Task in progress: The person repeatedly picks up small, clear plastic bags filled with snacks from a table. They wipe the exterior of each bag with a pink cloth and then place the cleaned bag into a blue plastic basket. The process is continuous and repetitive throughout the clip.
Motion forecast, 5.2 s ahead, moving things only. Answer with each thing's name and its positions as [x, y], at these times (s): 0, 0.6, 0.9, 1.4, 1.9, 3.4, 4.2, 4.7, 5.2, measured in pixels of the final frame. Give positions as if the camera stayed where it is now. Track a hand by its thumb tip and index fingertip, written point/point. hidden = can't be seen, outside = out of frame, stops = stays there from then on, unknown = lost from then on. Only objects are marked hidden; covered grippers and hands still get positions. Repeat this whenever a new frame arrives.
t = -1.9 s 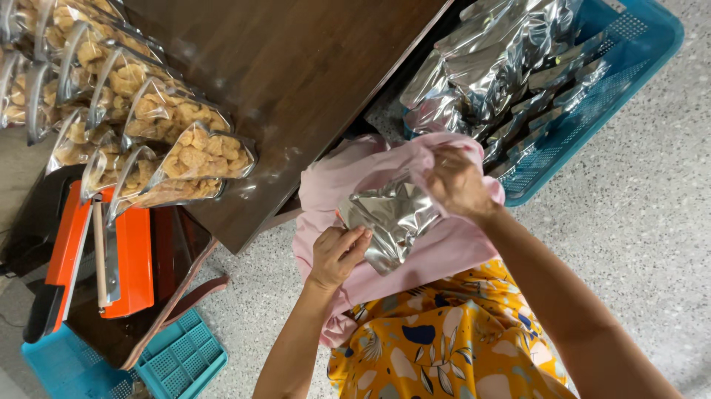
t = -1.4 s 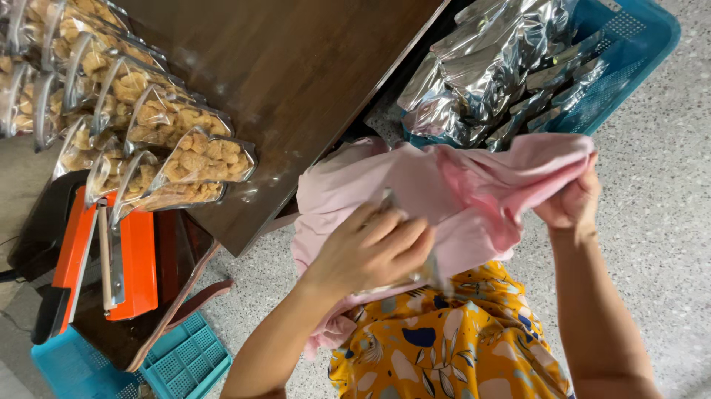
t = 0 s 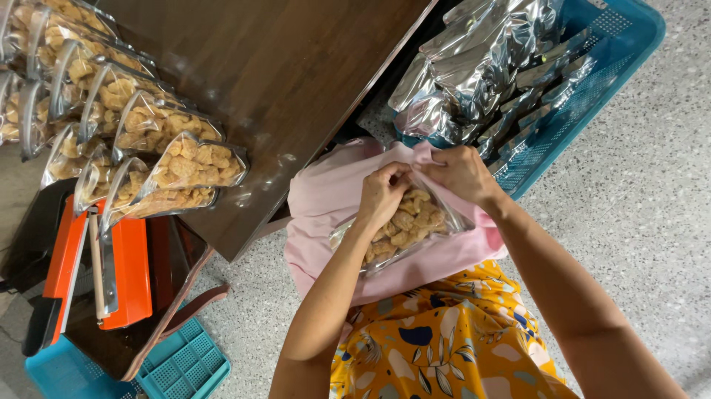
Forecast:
pink cloth: [417, 238] [413, 244] [414, 245] [427, 240] [424, 239] [413, 248] [402, 250] [402, 232] [408, 234]
clear and foil snack bag: [400, 225] [393, 220] [397, 222] [399, 218] [396, 220] [397, 224] [349, 210] outside outside
left hand: [412, 177]/[413, 173] [407, 168]/[408, 166] [405, 167]/[405, 163] [429, 162]/[409, 155] [431, 176]/[409, 149] [421, 163]/[419, 167] [320, 187]/[324, 181] outside outside
right hand: [424, 170]/[420, 170] [444, 199]/[441, 196] [422, 175]/[420, 172] [510, 217]/[508, 218] [471, 204]/[470, 194] [458, 218]/[464, 218] [492, 187]/[491, 185] [464, 206]/[469, 211] [478, 198]/[482, 205]

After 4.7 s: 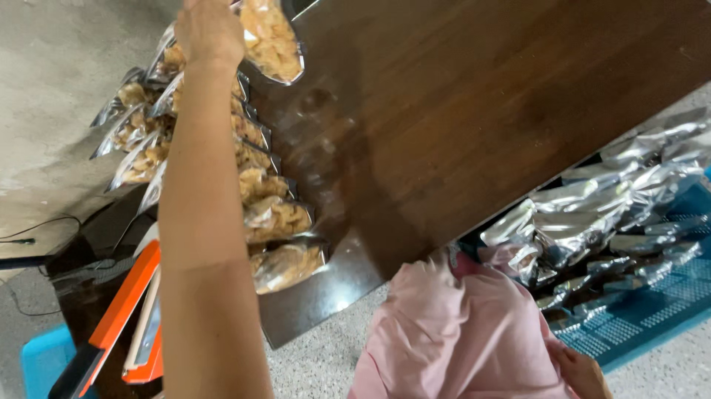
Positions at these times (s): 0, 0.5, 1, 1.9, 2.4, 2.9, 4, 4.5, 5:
pink cloth: [467, 338] [474, 344] [450, 342] [450, 342] [472, 362] [555, 386] [518, 367] [492, 377] [498, 341]
clear and foil snack bag: [267, 35] [245, 9] [272, 60] stops
clear and foil snack bag: hidden hidden [565, 207] [510, 321] [464, 320] [478, 312] [457, 311] [477, 304] [456, 360]
left hand: [221, 10]/[220, 7] outside [343, 158]/[341, 128] [494, 361]/[479, 323] [429, 348]/[429, 324] [447, 346]/[442, 325] [442, 339]/[445, 332] [443, 338]/[445, 328] [458, 393]/[460, 390]
right hand: [546, 336]/[547, 340] [565, 333]/[566, 340] [551, 239]/[544, 229] outside [561, 311]/[559, 308] outside outside [601, 336]/[607, 312] [475, 395]/[476, 368]

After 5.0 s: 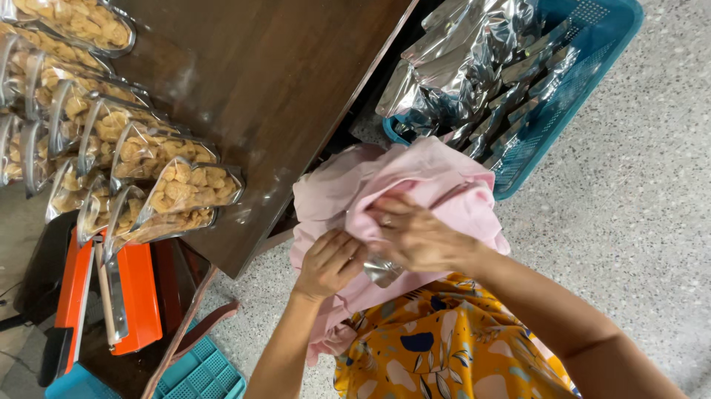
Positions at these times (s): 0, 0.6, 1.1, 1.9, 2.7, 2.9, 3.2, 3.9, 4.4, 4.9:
pink cloth: [405, 211] [425, 231] [425, 239] [418, 247] [408, 248] [413, 248] [415, 250] [422, 244] [417, 244] [409, 249]
clear and foil snack bag: [383, 244] [386, 220] [388, 219] [401, 219] [397, 231] [394, 229] [393, 222] [396, 224] [397, 228] [400, 230]
left hand: [369, 252]/[368, 247] [363, 242]/[364, 239] [367, 242]/[368, 238] [419, 160]/[424, 148] [409, 179]/[412, 172] [405, 172]/[406, 165] [405, 168]/[406, 164] [423, 171]/[404, 164] [428, 178]/[403, 161] [416, 177]/[412, 170]
right hand: [383, 248]/[379, 228] [493, 176]/[462, 175] [436, 166]/[434, 165] [460, 207]/[460, 208] [426, 188]/[423, 183] [427, 187]/[422, 183] [455, 214]/[443, 210] [508, 222]/[510, 225] [455, 218]/[460, 213] [431, 186]/[433, 178]

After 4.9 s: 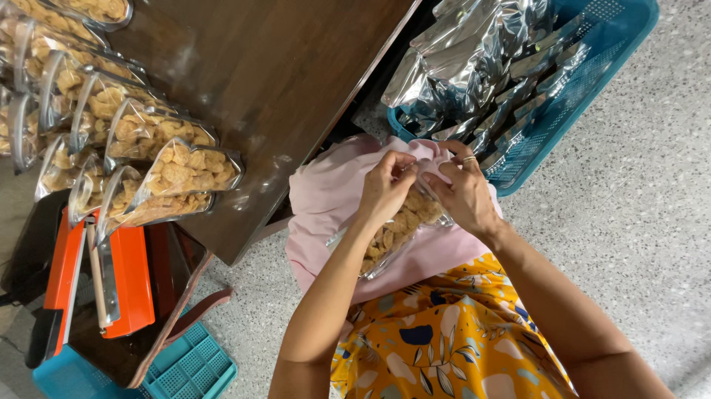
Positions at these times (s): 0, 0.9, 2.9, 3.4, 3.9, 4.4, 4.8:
pink cloth: [405, 244] [398, 244] [392, 221] [392, 221] [392, 221] [392, 221] [400, 237]
clear and foil snack bag: [398, 224] [385, 217] [79, 16] stops
clear and foil snack bag: hidden hidden [449, 83] [456, 76] [446, 99] [409, 183] [380, 200]
right hand: [430, 180]/[432, 171] [441, 215]/[445, 207] [456, 77]/[461, 62] [460, 83]/[481, 64] [460, 95]/[469, 97] [400, 252]/[395, 244] [487, 165]/[491, 184]

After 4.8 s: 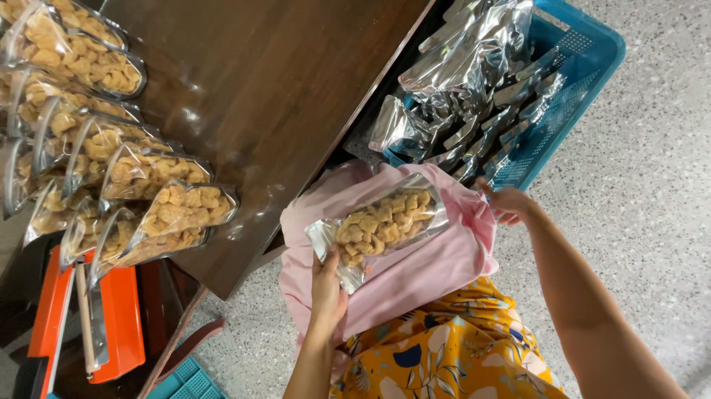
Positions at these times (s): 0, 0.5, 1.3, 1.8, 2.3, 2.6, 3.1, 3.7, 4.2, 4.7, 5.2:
pink cloth: [400, 260] [458, 224] [403, 236] [421, 237] [403, 252] [411, 231] [400, 258] [391, 221] [420, 245] [415, 248] [422, 228]
clear and foil snack bag: [380, 227] [382, 227] [371, 228] [384, 218] [391, 211] [375, 219] [391, 213] [377, 252] [381, 230] [379, 241] [381, 268]
left hand: [334, 247]/[334, 233] [336, 245]/[338, 233] [357, 242]/[362, 241] [360, 238]/[365, 236] [356, 235]/[356, 229] [355, 237]/[360, 230] [355, 232]/[354, 227] [358, 265]/[350, 265] [351, 254]/[349, 256] [347, 255]/[346, 260] [401, 248]/[408, 236]
right hand: [482, 188]/[487, 206] [641, 165]/[564, 155] [393, 202]/[388, 187] [450, 266]/[448, 255] [450, 171]/[446, 174] [426, 245]/[427, 244] [456, 167]/[454, 180] [367, 263]/[376, 249] [476, 176]/[470, 175] [395, 186]/[397, 190] [505, 210]/[482, 207]

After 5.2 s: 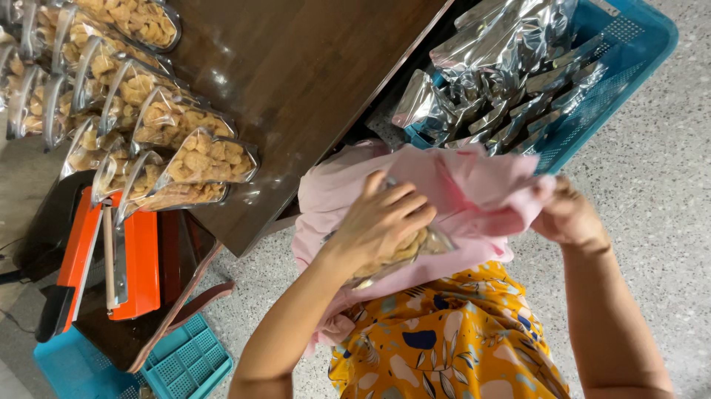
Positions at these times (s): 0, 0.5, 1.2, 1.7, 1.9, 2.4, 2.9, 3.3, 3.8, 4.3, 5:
pink cloth: [439, 211] [415, 246] [418, 245] [418, 245] [431, 239] [435, 234] [422, 244] [411, 244] [412, 250] [419, 249] [407, 257]
clear and foil snack bag: [394, 244] [401, 221] [400, 217] [399, 218] [405, 215] [402, 219] [401, 219] [398, 219] [405, 225] [408, 222] [395, 235]
left hand: [418, 226]/[425, 214] [415, 171]/[417, 165] [414, 164]/[411, 160] [410, 163]/[408, 160] [420, 161]/[409, 156] [439, 171]/[409, 152] [441, 172]/[410, 152] [439, 176]/[415, 153] [417, 164]/[419, 159] [429, 169]/[429, 164] [434, 190]/[443, 174]
right hand: [531, 197]/[507, 192] [447, 202]/[461, 207] [454, 200]/[465, 211] [456, 205]/[465, 212] [520, 226]/[520, 227] [508, 193]/[504, 182] [463, 202]/[462, 179] [446, 197]/[454, 177] [438, 181]/[448, 175] [436, 174]/[435, 173] [466, 230]/[471, 228]

